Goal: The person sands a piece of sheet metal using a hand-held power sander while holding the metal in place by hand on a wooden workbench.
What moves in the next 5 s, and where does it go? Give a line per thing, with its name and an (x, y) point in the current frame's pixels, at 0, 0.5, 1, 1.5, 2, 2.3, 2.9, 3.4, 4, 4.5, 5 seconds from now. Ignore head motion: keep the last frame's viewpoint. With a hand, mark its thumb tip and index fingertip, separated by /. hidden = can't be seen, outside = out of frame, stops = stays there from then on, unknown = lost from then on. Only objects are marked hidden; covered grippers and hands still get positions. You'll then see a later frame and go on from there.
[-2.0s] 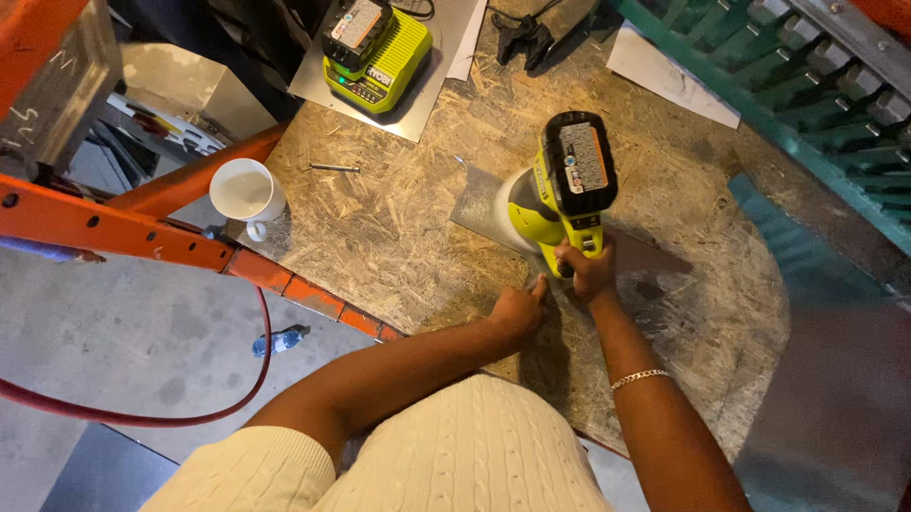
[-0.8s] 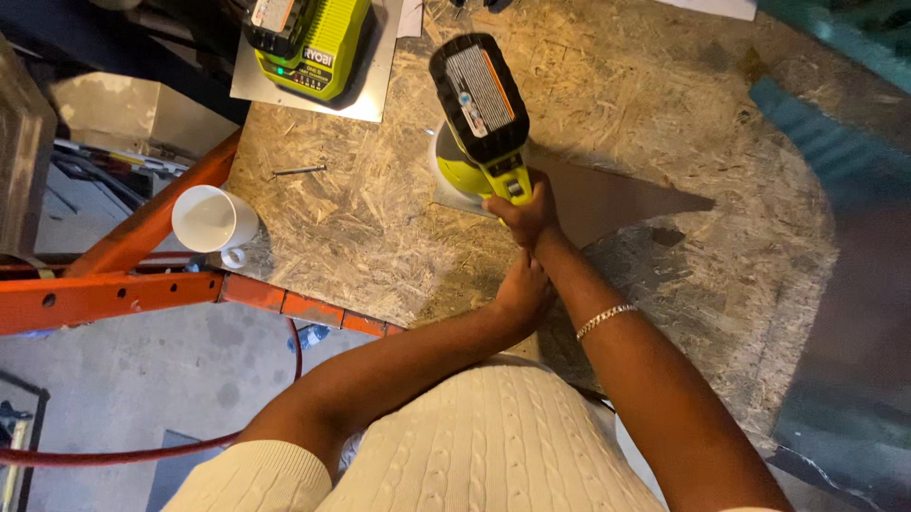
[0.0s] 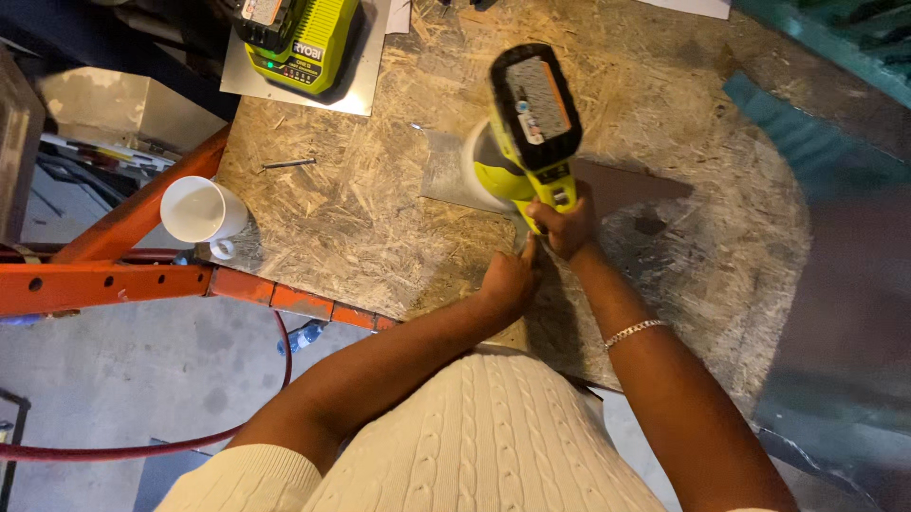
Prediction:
yellow-green cordless power sander: (524, 142) (626, 161) (703, 160) (692, 164) (614, 163) (567, 155) (467, 141) (450, 145) (448, 158) (529, 150) (635, 155)
left hand: (529, 280)/(527, 267) (529, 282)/(528, 265) (535, 281)/(533, 251) (535, 283)/(535, 243) (534, 281)/(539, 246) (533, 277)/(533, 259) (527, 279)/(520, 276) (527, 269)/(524, 271) stops
right hand: (525, 204)/(537, 201) (606, 217)/(614, 227) (675, 203)/(689, 211) (664, 212)/(672, 222) (596, 218)/(606, 224) (560, 213)/(572, 217) (480, 196)/(495, 195) (464, 199)/(476, 198) (458, 210)/(470, 208) (531, 208)/(543, 210) (614, 209)/(630, 209)

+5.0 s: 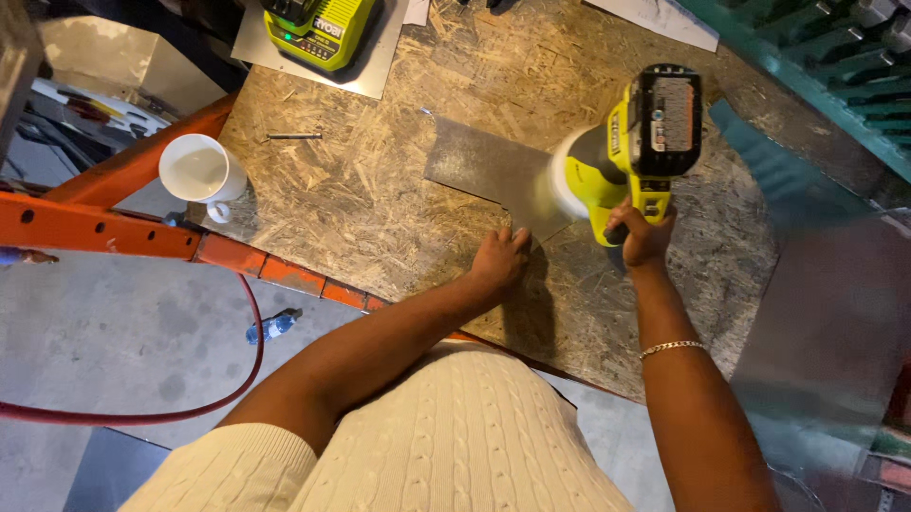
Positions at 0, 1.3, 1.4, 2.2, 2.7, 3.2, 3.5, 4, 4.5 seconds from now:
yellow-green cordless power sander: (633, 156) (568, 148) (545, 138) (476, 108) (463, 131) (468, 133) (514, 129) (592, 149) (657, 163)
right hand: (610, 206)/(625, 207) (560, 201)/(571, 204) (539, 193)/(550, 199) (483, 162)/(505, 152) (470, 189)/(482, 182) (473, 189)/(485, 183) (513, 184)/(523, 185) (574, 202)/(584, 205) (634, 208)/(651, 210)

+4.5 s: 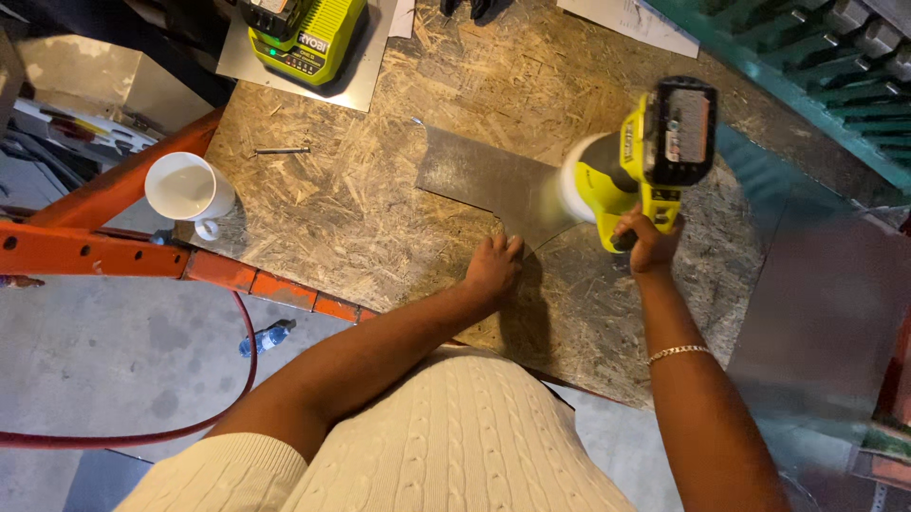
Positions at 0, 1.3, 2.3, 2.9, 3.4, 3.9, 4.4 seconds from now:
yellow-green cordless power sander: (643, 168) (600, 164) (474, 125) (460, 137) (482, 141) (581, 162) (661, 175)
right hand: (623, 213)/(639, 214) (582, 216)/(591, 220) (477, 182)/(487, 186) (469, 194)/(481, 191) (489, 193)/(499, 195) (569, 213)/(579, 217) (639, 220)/(647, 226)

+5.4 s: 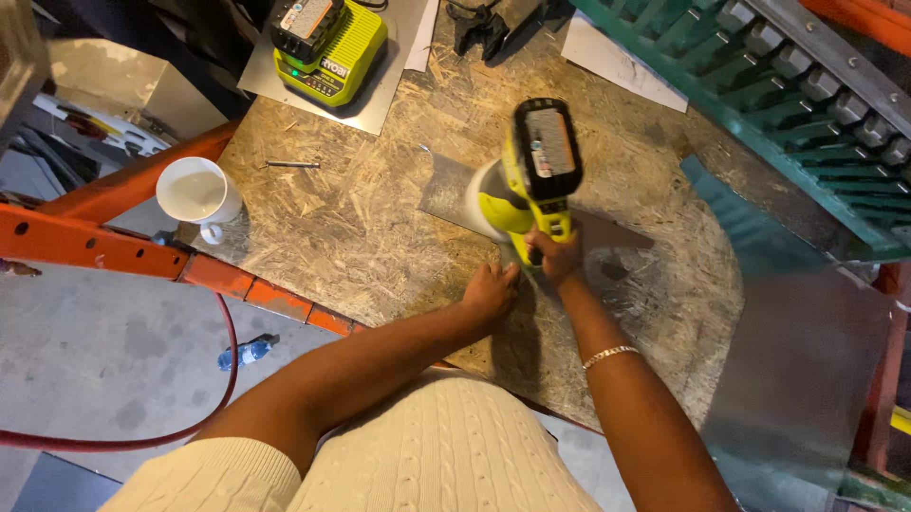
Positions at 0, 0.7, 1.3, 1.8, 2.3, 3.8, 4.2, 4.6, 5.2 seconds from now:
yellow-green cordless power sander: (531, 182) (475, 171) (568, 187) (635, 207) (650, 211) (653, 206) (656, 218) (617, 214) (564, 210)
left hand: (509, 300)/(508, 288) (504, 304)/(496, 303) (505, 297)/(502, 290) (504, 301)/(506, 292) (508, 303)/(512, 280) (510, 301)/(512, 279) (504, 305)/(507, 290) (510, 302)/(516, 276) (491, 298)/(499, 253)
right hand: (524, 234)/(535, 237) (483, 220)/(492, 217) (557, 235)/(566, 238) (614, 249)/(620, 255) (626, 249)/(630, 259) (634, 245)/(640, 252) (635, 259)/(640, 266) (596, 262)/(604, 269) (555, 260)/(564, 269)

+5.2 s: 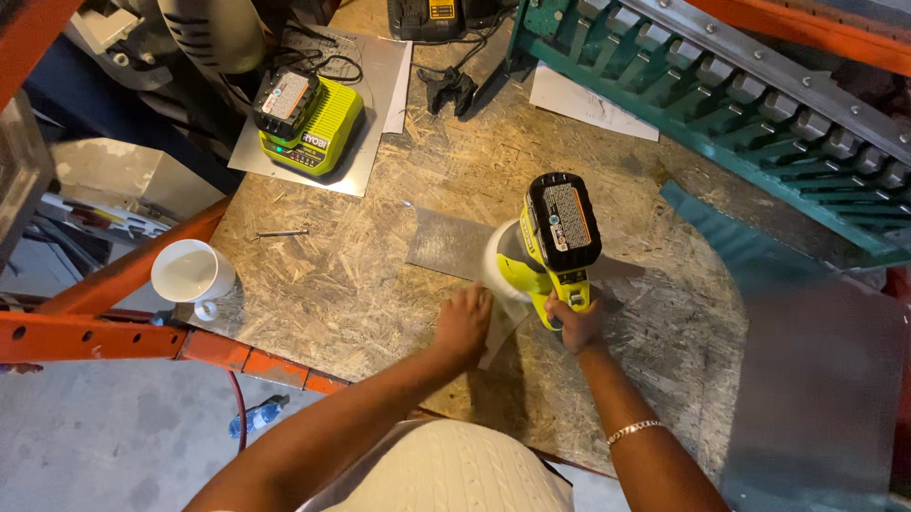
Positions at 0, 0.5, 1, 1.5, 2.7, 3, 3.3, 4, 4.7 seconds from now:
yellow-green cordless power sander: (547, 250) (555, 245) (547, 267) (547, 287) (554, 284) (565, 282) (554, 292) (541, 311) (537, 326)
left hand: (485, 345)/(489, 299) (445, 269)/(454, 248) (440, 264)/(452, 248) (440, 266)/(455, 247) (442, 265)/(454, 249) (442, 266)/(456, 246) (441, 268)/(457, 246) (448, 268)/(458, 239) (459, 268)/(458, 241)
right hand: (545, 301)/(554, 309) (549, 296)/(557, 300) (547, 320)/(552, 323) (547, 344)/(552, 346) (553, 342)/(556, 340) (564, 342)/(570, 339) (558, 353)/(566, 353) (553, 376)/(567, 364) (542, 392)/(552, 389)

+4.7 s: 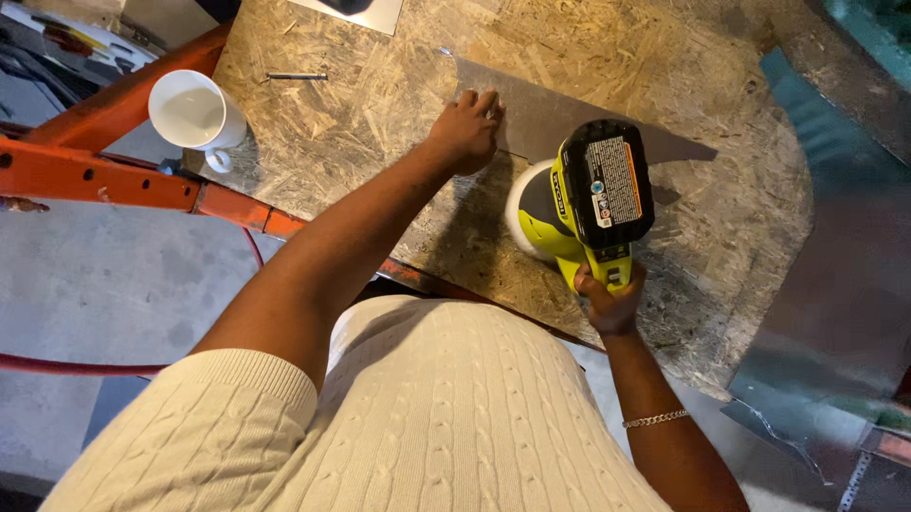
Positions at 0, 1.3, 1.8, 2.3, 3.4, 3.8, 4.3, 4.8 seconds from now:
yellow-green cordless power sander: (584, 209) (632, 125) (611, 129) (614, 142) (606, 143) (603, 135) (603, 151) (596, 161)
right hand: (577, 278)/(590, 276) (614, 185)/(625, 187) (589, 197)/(595, 201) (588, 208)/(596, 209) (590, 206)/(620, 199) (591, 200)/(621, 194) (587, 217)/(605, 213) (582, 233)/(609, 220)

